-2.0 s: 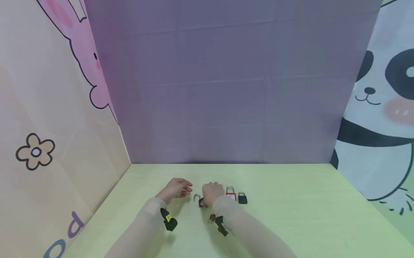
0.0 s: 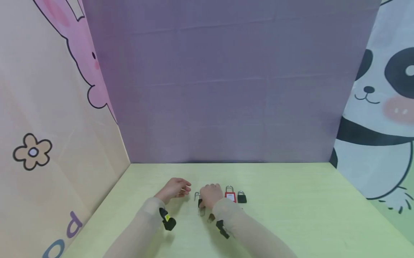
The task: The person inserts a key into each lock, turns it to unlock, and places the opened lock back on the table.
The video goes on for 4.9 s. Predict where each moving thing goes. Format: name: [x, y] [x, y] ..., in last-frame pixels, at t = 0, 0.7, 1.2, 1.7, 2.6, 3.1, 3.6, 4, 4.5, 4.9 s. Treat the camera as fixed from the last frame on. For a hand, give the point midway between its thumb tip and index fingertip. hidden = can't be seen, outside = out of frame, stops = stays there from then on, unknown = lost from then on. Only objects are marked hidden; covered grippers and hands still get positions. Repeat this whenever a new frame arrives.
silver key on a ring: [212, 217] [212, 217] [212, 217] [212, 217] [212, 217] [212, 217] [216, 211] [217, 214] [220, 176] [210, 177]
left hand: [189, 185] [189, 185] [189, 186] [188, 186] [190, 186] [202, 190] [213, 217] [215, 218] [221, 180] [211, 177]
right hand: [203, 203] [199, 199] [199, 203] [202, 193] [254, 187] [255, 191] [252, 188] stops

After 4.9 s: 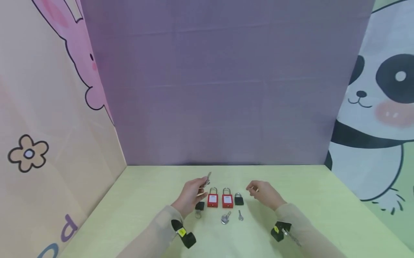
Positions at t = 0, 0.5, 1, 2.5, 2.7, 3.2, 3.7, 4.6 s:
red padlock with white label: [213, 200] [213, 200] [213, 200] [213, 200] [213, 200] [209, 201] [210, 195] [220, 187]
silver key on a ring: [208, 179] [209, 186] [206, 186] [202, 186] [202, 185] stops
left hand: [209, 179] [210, 185] [208, 187] [203, 187] stops
right hand: [249, 191] [249, 191] [248, 192] [228, 193] [219, 196] [212, 200] [213, 193] [222, 186]

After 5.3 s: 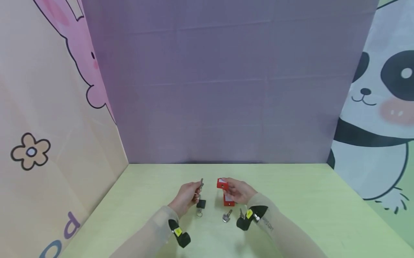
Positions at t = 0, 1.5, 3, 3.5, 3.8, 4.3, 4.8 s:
red padlock with white label: [223, 184] [222, 185] [220, 184] [219, 186] [219, 186] [221, 188] [216, 191]
silver key on a ring: [201, 184] [218, 197] [217, 192] [218, 196] [218, 196] [223, 198] [218, 202]
left hand: [202, 185] [219, 200] [222, 193] [224, 203] [219, 202] [214, 186] [219, 178]
right hand: [224, 180] [225, 182] [220, 184] [219, 185] [219, 185] [222, 186] [218, 189]

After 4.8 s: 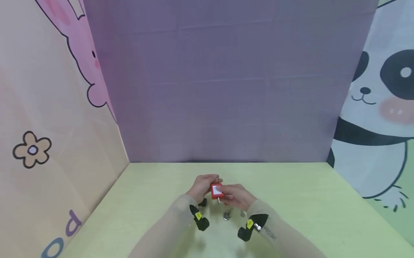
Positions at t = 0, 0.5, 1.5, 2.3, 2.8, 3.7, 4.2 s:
left hand: [219, 177] [214, 176] [216, 179] [218, 173] [219, 173] [197, 180] [189, 186]

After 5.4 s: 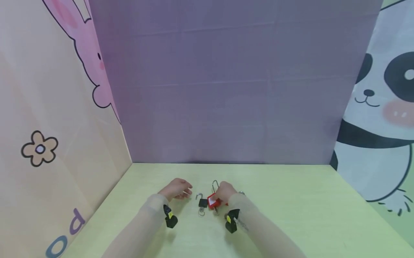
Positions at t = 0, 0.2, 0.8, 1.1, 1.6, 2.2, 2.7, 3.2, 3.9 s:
right hand: [216, 197] [215, 197] [215, 197] [213, 198] [212, 201] [212, 201] [212, 200] [226, 184] [253, 195]

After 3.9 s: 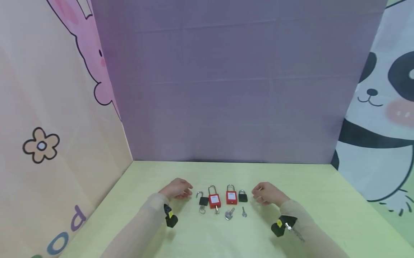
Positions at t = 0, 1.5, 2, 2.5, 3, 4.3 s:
silver key on a ring: [230, 214] hidden [229, 185] [218, 184] [218, 182] [210, 179]
left hand: [193, 187] [235, 221] [235, 191] [223, 181] [221, 177] [212, 181]

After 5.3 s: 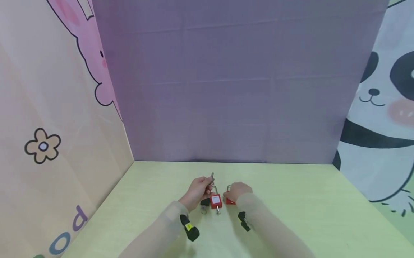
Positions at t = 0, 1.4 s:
red padlock with white label: [230, 199] [232, 184]
right hand: [229, 196] [234, 184]

